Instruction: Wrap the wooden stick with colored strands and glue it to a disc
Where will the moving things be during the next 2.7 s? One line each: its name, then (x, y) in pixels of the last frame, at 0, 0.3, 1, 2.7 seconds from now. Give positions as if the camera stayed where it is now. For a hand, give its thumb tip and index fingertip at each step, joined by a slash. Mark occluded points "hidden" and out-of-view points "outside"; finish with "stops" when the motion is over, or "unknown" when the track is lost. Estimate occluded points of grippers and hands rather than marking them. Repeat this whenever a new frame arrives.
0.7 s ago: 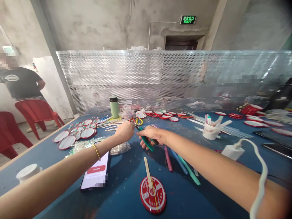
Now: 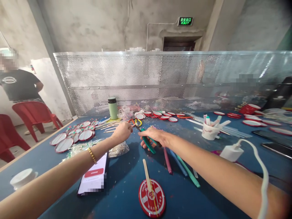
green-handled cutting pliers: (146, 137) (145, 138) (146, 138) (139, 140)
small thin wrapped stick: (133, 126) (135, 127) (135, 127) (129, 132)
left hand: (130, 127)/(132, 133) (132, 128)/(134, 133) (132, 129)/(133, 133) (125, 136)/(127, 140)
right hand: (137, 134)/(141, 140) (136, 134)/(140, 140) (139, 134)/(140, 140) (134, 142)/(137, 145)

